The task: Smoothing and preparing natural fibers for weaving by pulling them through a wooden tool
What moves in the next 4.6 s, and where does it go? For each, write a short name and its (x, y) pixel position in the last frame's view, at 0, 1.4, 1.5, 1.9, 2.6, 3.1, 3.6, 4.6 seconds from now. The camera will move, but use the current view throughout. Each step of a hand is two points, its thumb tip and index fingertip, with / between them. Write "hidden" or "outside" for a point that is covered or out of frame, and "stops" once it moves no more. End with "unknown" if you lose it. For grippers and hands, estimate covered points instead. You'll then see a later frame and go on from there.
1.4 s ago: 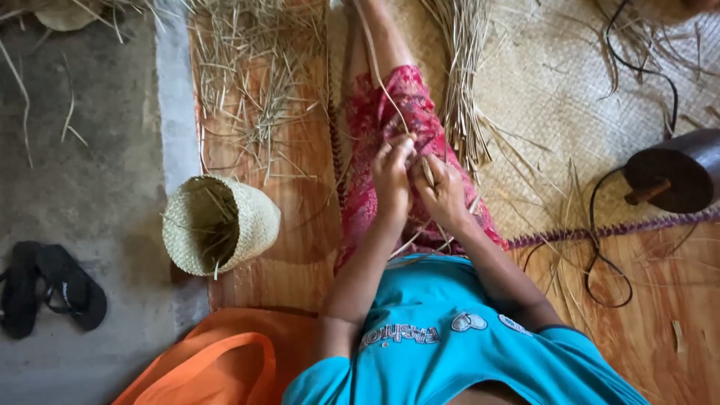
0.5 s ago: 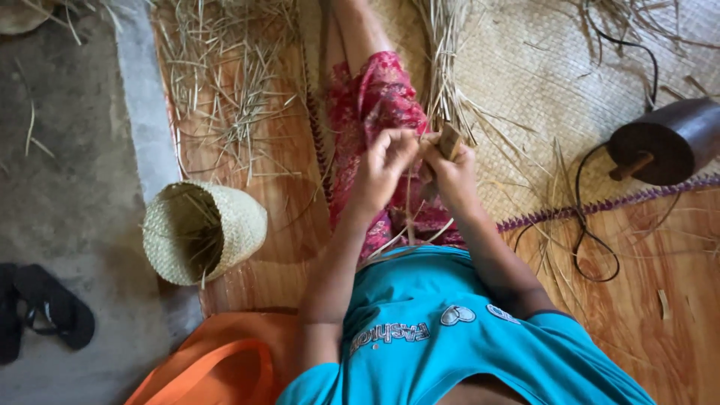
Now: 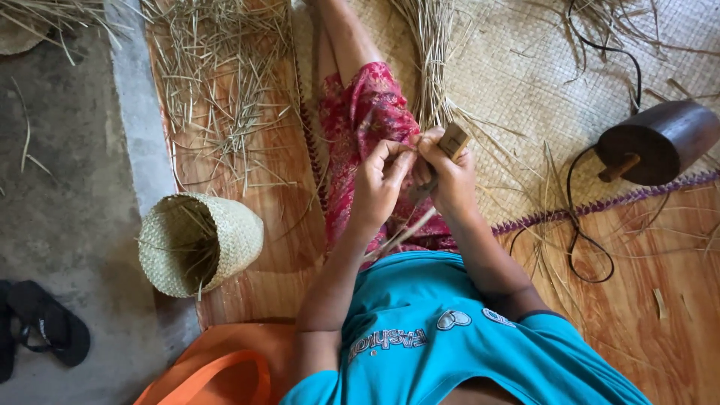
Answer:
flat wooden scraping tool: (443, 155) (441, 127) (446, 123) (420, 171) (454, 160) (433, 154) (415, 149) (557, 111)
thin dried fiber strip: (411, 197) (426, 163) (427, 164) (401, 146) (409, 144) (408, 166) (406, 188) (402, 154)
long dried fiber strip with frayed end: hidden hidden hidden hidden (393, 113) (366, 149) (373, 154) (345, 138)
wider curved dried fiber strip: (405, 233) (405, 233) (405, 233) (405, 233) hidden hidden hidden (382, 205)
left hand: (412, 156)/(413, 156) (420, 205)/(416, 208) (419, 210)/(415, 213) (396, 174)/(395, 177) (393, 177)/(396, 178) (398, 189)/(394, 195) (405, 214)/(399, 222) (360, 202)/(359, 208)
right hand: (423, 142)/(420, 141) (435, 105)/(431, 108) (440, 100)/(436, 105) (398, 165)/(400, 162) (478, 131)/(433, 139) (384, 166)/(394, 168) (399, 132)/(421, 151) (599, 97)/(574, 72)

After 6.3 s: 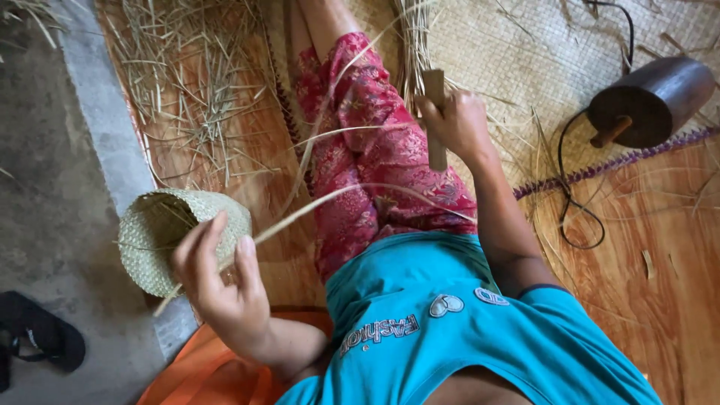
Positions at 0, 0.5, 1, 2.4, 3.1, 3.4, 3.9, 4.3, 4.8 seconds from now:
flat wooden scraping tool: (435, 119) (426, 141) (424, 155) (556, 172) (436, 161) (462, 121) (437, 103) (407, 156) (421, 148)
thin dried fiber strip: (349, 129) (349, 129) (349, 129) (354, 136) (395, 171) (387, 153) (376, 138) (391, 126) (395, 108)
wider curved dried fiber strip: (321, 200) (369, 215) stops
right hand: (423, 100)/(433, 122) (404, 128)/(439, 151) (401, 143)/(438, 162) (535, 195)/(545, 179) (417, 162)/(412, 154) (438, 116)/(439, 118) (413, 118)/(402, 86) (381, 159)/(380, 156) (394, 149)/(395, 145)

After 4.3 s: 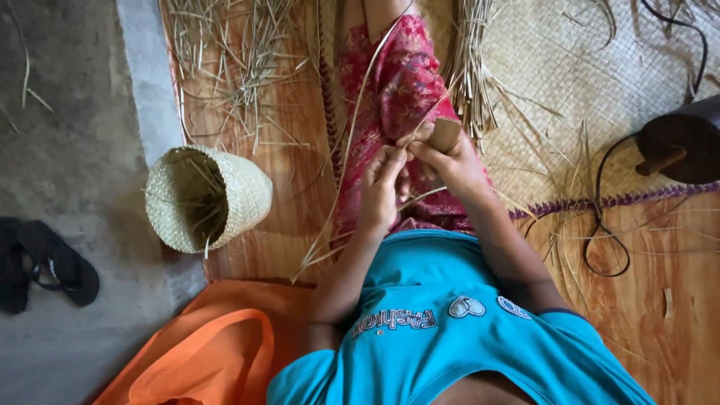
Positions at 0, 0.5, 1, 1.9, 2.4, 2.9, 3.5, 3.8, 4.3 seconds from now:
flat wooden scraping tool: (440, 146) (455, 140) (449, 132) (446, 157) (433, 161) (423, 162) (419, 166) (429, 170) (443, 159)
thin dried fiber strip: (430, 113) (436, 94) (421, 94) (380, 91) (381, 89) (373, 88) (363, 89) (365, 108) (397, 90)
left hand: (402, 152)/(408, 159) (428, 158)/(434, 163) (434, 176)/(438, 185) (388, 120)/(400, 117) (414, 140)/(409, 133) (404, 137)/(405, 132) (383, 117)/(386, 112) (335, 74)/(343, 65) (356, 92)/(387, 104)
right hand: (412, 146)/(411, 142) (427, 137)/(428, 133) (424, 134)/(423, 130) (426, 161)/(423, 165) (419, 163)/(426, 162) (412, 162)/(419, 159) (414, 169)/(415, 160) (417, 171)/(420, 170) (428, 162)/(423, 162)

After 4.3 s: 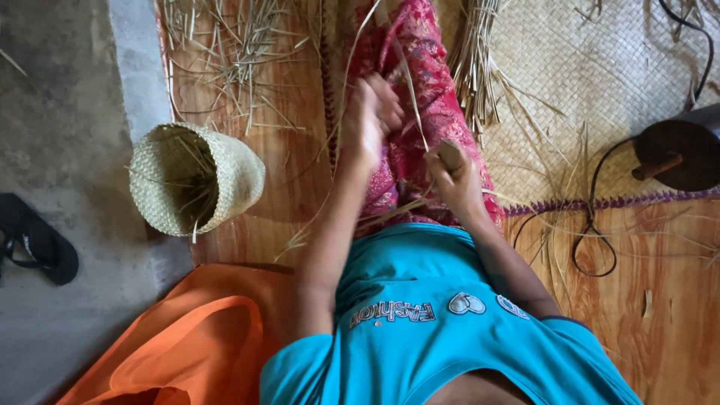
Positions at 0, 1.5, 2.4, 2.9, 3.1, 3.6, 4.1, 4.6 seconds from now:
flat wooden scraping tool: (449, 159) (450, 169) (447, 168) (450, 142) (457, 100) (428, 161) (439, 169) (441, 172)
thin dried fiber strip: (408, 84) (418, 153) (441, 119) (437, 112) (425, 109) (399, 107) (374, 112) (367, 119)
left hand: (369, 82)/(398, 97) (418, 170)/(425, 181) (431, 174)/(432, 186) (424, 194)/(423, 212) (407, 206)/(413, 210) (409, 174)/(414, 179) (413, 167)/(413, 167) (405, 166)/(407, 168)
right hand: (433, 160)/(427, 160) (425, 167)/(428, 166) (429, 163)/(425, 158) (433, 132)/(426, 134) (428, 93)/(425, 98) (405, 173)/(407, 169) (420, 183)/(419, 180) (422, 177)/(421, 179)

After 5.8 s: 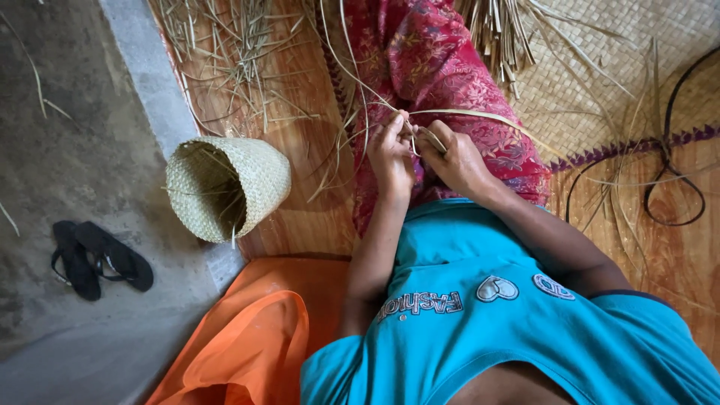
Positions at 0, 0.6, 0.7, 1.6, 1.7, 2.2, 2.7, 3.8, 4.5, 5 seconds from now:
flat wooden scraping tool: (433, 142) (434, 141) (434, 142) (478, 133) (479, 137) (484, 131) (645, 79) (491, 129) (479, 123) (499, 108)
thin dried fiber strip: (360, 81) (353, 66) (352, 63) (513, 82) (485, 98) (472, 122) (480, 93) (466, 111) (480, 54) (483, 78)
left hand: (401, 115)/(400, 112) (381, 96)/(381, 91) (378, 92)/(378, 85) (433, 134)/(436, 134) (436, 135)/(438, 138) (447, 136)/(447, 135) (439, 138)/(445, 131) (444, 140)/(446, 138) (440, 125)/(440, 125) (436, 164)/(435, 161)
right hand: (421, 149)/(423, 143) (420, 149)/(421, 144) (421, 150)/(421, 144) (436, 138)/(435, 126) (436, 137)/(437, 125) (450, 136)/(461, 121) (624, 50)/(617, 58) (463, 125)/(471, 132) (456, 111)/(454, 108) (483, 86)/(483, 80)

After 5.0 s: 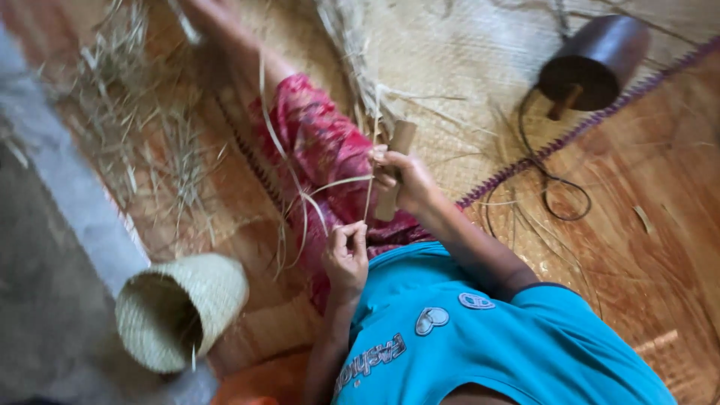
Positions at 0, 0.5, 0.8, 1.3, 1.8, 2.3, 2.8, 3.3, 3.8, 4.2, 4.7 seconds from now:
flat wooden scraping tool: (395, 169) (368, 215) (373, 209) (379, 202) (381, 201) (373, 194) (365, 195) (363, 198) (364, 203) (370, 193) (380, 193)
thin dried fiber strip: (374, 152) (304, 147) (247, 201) (307, 154) (312, 152) (314, 150) (309, 143) (299, 148) (261, 142) (305, 132) (317, 139)
left hand: (366, 226)/(364, 224) (324, 201)/(332, 195) (162, 191)/(168, 181) (350, 206)/(351, 203) (342, 200)/(346, 199) (345, 196)/(347, 193) (333, 188)/(335, 183) (322, 180)/(324, 176) (294, 166)/(295, 161) (329, 179)/(336, 175) (343, 197)/(343, 195)
right hand: (376, 157)/(375, 153) (356, 230)/(348, 223) (360, 222)/(356, 223) (361, 211)/(357, 206) (362, 209)/(358, 207) (359, 208)/(355, 204) (357, 209)/(356, 206) (357, 214)/(356, 210) (355, 220)/(353, 215) (353, 201)/(351, 200) (359, 196)/(356, 192)

